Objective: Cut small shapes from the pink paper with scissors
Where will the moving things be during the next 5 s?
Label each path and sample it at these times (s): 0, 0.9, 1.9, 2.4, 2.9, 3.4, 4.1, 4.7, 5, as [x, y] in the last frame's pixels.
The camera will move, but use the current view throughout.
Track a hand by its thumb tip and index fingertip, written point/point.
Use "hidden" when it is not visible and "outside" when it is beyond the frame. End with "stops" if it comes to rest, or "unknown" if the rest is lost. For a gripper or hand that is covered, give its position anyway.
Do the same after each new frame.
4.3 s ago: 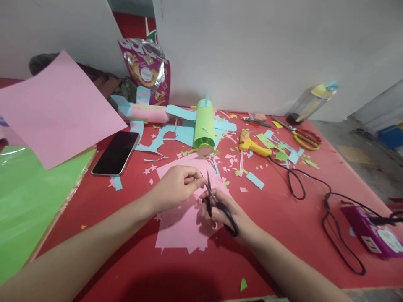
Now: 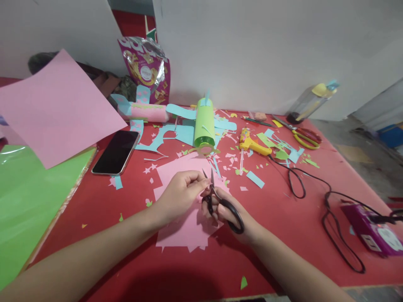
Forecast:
black-handled scissors: [213, 193] [236, 185] [230, 189] [216, 186] [213, 190] stops
tiny pink paper star: [210, 184] [214, 193] [214, 196] [200, 168] [201, 170] [204, 175] [204, 177] [203, 176] [207, 177]
left hand: [210, 180]/[204, 194] [215, 189]/[209, 203] [211, 196]/[205, 207] [199, 167]/[195, 177] [201, 169]/[197, 179] [204, 174]/[197, 186] [203, 177]/[196, 187] [205, 175]/[199, 187] [206, 176]/[200, 189]
right hand: [218, 205]/[206, 197] [219, 193]/[227, 182] [212, 201]/[223, 187] [212, 201]/[223, 190] [220, 212]/[218, 196] [223, 214]/[217, 195] [221, 211]/[216, 197] [221, 209]/[214, 199] [222, 205]/[216, 198]

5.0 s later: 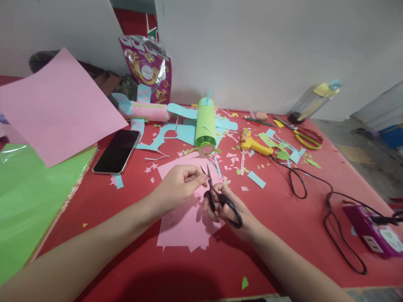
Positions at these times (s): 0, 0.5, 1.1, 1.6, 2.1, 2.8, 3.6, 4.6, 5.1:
black-handled scissors: [213, 190] [212, 190] [212, 191] [211, 191] [211, 191] [211, 191] [221, 185] [232, 180] [232, 180]
tiny pink paper star: [208, 177] [208, 178] [208, 180] [207, 180] [207, 180] [207, 180] [206, 179] [214, 194] [167, 168]
left hand: [208, 176]/[202, 189] [206, 177]/[202, 190] [206, 177]/[203, 190] [206, 179]/[202, 192] [207, 179]/[204, 192] [205, 177]/[202, 191] [206, 175]/[204, 187] [215, 190]/[210, 201] [167, 170]/[163, 176]
right hand: [224, 205]/[218, 198] [221, 206]/[217, 198] [219, 204]/[216, 198] [217, 205]/[216, 198] [216, 205]/[216, 198] [215, 205]/[217, 198] [223, 195]/[224, 192] [217, 193]/[234, 186] [218, 194]/[233, 186]

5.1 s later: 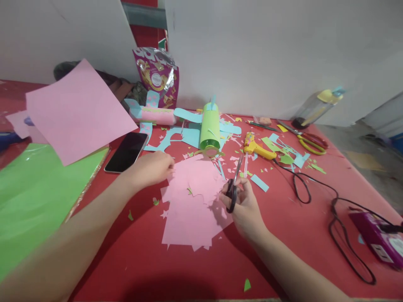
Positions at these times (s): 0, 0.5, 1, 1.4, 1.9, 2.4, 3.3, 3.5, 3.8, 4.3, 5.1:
black-handled scissors: [235, 182] [233, 183] [233, 185] [232, 185] [233, 185] [234, 186] [250, 179] [248, 180] [249, 179] [243, 182] [239, 182]
tiny pink paper star: [174, 169] [160, 168] stops
small pink paper sheet: [203, 180] [203, 180] [203, 180] [203, 180] [203, 179] [203, 164] [215, 175] [216, 177] [216, 178] [214, 177] [213, 182]
left hand: [172, 171]/[169, 177] [158, 168]/[150, 175] [186, 173]/[181, 174] [198, 184]/[191, 179] [194, 180]/[193, 179] [192, 165]/[193, 167] [202, 177]/[201, 177] [204, 180]/[202, 180] [212, 183]/[212, 179] unknown
right hand: [221, 195]/[236, 188] [220, 195]/[235, 188] [220, 196]/[235, 189] [219, 197]/[235, 189] [219, 196]/[235, 189] [220, 196]/[236, 190] [233, 187]/[251, 183] [230, 189]/[250, 183] [232, 189]/[251, 184] [227, 192]/[246, 186] [225, 193]/[243, 186]

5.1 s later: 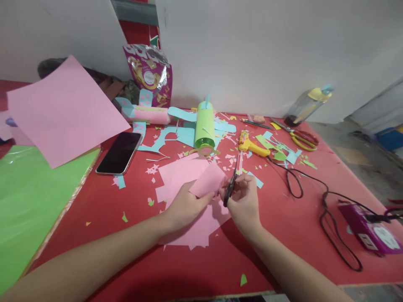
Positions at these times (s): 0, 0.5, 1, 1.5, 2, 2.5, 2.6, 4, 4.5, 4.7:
black-handled scissors: [234, 179] [237, 178] [236, 179] [229, 181] [233, 178] [233, 178] [233, 178] [222, 182] [209, 190] [210, 189]
small pink paper sheet: [208, 180] [204, 177] [206, 178] [209, 178] [212, 175] [211, 174] [211, 174] [192, 156] stops
left hand: [219, 190]/[221, 194] [216, 185]/[216, 192] [214, 189]/[204, 202] [213, 192]/[192, 199] [213, 188]/[212, 198] [215, 188]/[218, 199] [215, 189]/[219, 200] [201, 169]/[202, 180] [201, 170]/[203, 182] [202, 173]/[203, 184]
right hand: [221, 190]/[238, 183] [221, 189]/[239, 183] [222, 188]/[240, 183] [215, 193]/[233, 185] [220, 189]/[236, 182] [219, 191]/[235, 183] [219, 191]/[236, 183] [216, 191]/[225, 188] [209, 202]/[213, 198] [210, 201]/[214, 197]

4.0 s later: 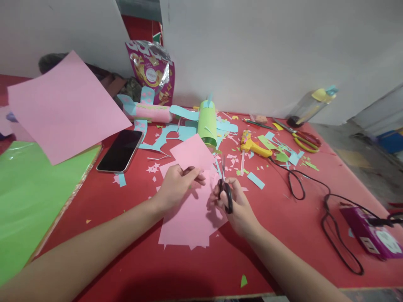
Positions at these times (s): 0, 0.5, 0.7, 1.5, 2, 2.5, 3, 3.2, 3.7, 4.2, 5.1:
black-handled scissors: [224, 183] [211, 190] [211, 189] [211, 190] [212, 190] [212, 191] [211, 192] [212, 192] [211, 192] [213, 191] [218, 197]
small pink paper sheet: [194, 155] [194, 154] [195, 156] [196, 158] [198, 156] [202, 153] [209, 151] [210, 150] [209, 152] [207, 150] [200, 156]
left hand: [203, 169]/[204, 180] [203, 170]/[205, 182] [204, 173]/[205, 184] [204, 175]/[205, 188] [203, 173]/[203, 187] [201, 171]/[198, 179] [199, 169]/[196, 173] [198, 168]/[196, 173] [199, 167]/[196, 172] [198, 167]/[195, 171] [189, 165]/[187, 171]
right hand: [218, 191]/[227, 188] [211, 203]/[215, 199] [212, 202]/[216, 198] [211, 197]/[216, 198] [207, 200]/[217, 199] [207, 202]/[218, 200] [207, 204]/[217, 201] [206, 205]/[218, 201] [206, 206]/[217, 200] [228, 207]/[218, 202] [249, 192]/[222, 209]

